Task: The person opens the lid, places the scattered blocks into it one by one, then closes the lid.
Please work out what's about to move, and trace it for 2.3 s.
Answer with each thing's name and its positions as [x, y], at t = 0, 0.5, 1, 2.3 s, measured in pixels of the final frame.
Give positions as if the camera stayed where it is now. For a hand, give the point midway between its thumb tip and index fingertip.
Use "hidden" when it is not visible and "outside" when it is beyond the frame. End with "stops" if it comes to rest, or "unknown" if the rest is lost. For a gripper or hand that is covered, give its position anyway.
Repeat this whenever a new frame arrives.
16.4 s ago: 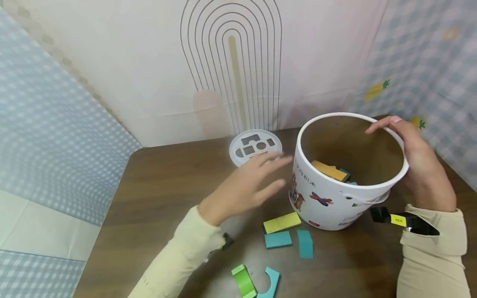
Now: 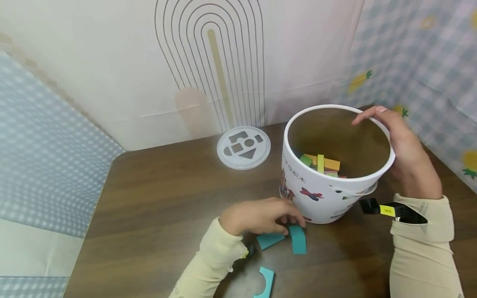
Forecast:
teal triangular block: [298, 239] [294, 245] [292, 235] [311, 171]
left hand: [296, 229] [293, 245] [295, 236] [324, 167]

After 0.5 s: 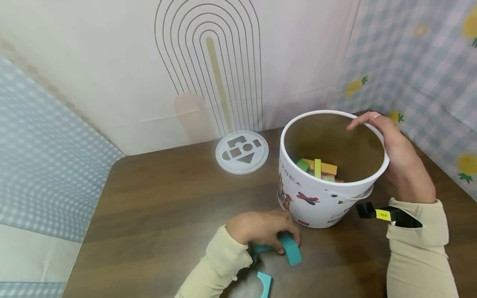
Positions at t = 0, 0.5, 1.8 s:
teal triangular block: [291, 249] [289, 238] [306, 175]
left hand: [290, 249] [292, 240] [319, 171]

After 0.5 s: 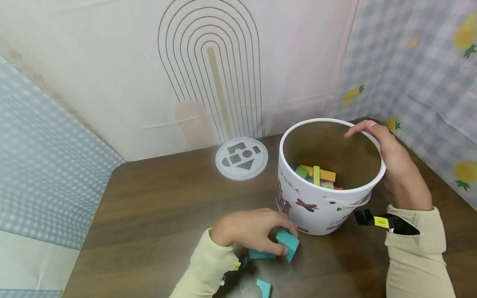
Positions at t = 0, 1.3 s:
teal triangular block: [288, 244] [304, 180]
left hand: [291, 246] [317, 176]

